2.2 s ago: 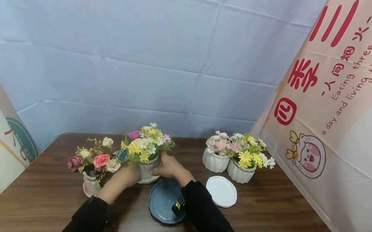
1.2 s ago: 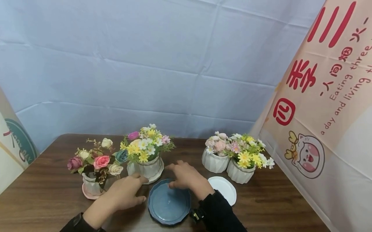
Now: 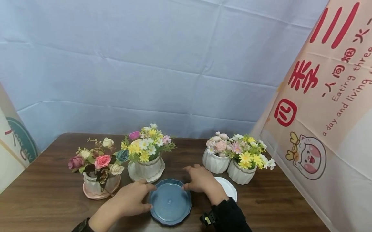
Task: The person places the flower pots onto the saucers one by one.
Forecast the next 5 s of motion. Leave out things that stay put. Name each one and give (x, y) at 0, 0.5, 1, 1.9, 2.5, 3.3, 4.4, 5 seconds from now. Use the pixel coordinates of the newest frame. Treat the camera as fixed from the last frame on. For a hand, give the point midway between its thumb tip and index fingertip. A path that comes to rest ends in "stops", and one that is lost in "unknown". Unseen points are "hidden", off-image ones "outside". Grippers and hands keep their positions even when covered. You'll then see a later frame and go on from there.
left hand: (159, 198) (162, 195) (161, 192) (156, 196) (156, 196) (155, 196) (156, 196) (160, 189)
right hand: (187, 179) (200, 172) (211, 165) (225, 162) (227, 160) stops

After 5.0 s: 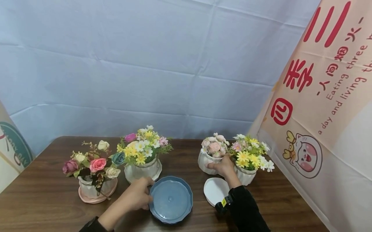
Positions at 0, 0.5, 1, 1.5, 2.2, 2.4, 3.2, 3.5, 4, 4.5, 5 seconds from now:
blue scalloped saucer: (171, 199) (179, 186) (180, 178) stops
white pot with pale pink flowers: (212, 157) (212, 157) (212, 157) (212, 157) (211, 157) (211, 153) (208, 154) (203, 156) (191, 160) (182, 166) (181, 171)
left hand: (157, 192) (166, 182) (167, 177) stops

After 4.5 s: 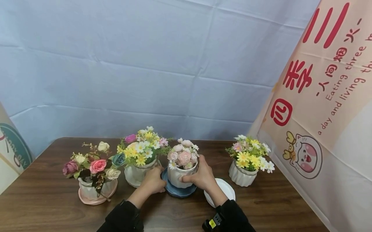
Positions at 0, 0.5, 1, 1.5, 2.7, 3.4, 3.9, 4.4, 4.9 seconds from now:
blue scalloped saucer: (180, 181) (180, 182) (180, 182) (183, 176) (185, 168) stops
white pot with pale pink flowers: (183, 167) (181, 172) (181, 172) (184, 166) hidden (186, 159) stops
left hand: (169, 175) (169, 175) (169, 176) (173, 175) (174, 166) (180, 173) (181, 186) (202, 203) (212, 202)

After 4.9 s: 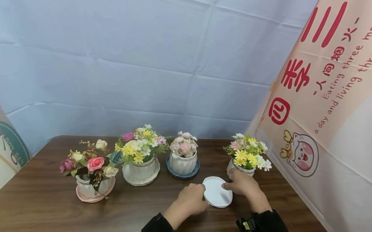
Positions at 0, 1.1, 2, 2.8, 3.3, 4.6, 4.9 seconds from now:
small white saucer: (217, 191) (217, 192) (218, 195) (213, 181) stops
left hand: (209, 200) (208, 193) (207, 193) (206, 182) stops
right hand: (230, 179) (248, 167) (247, 168) (247, 169) (246, 169) (248, 162) (241, 163)

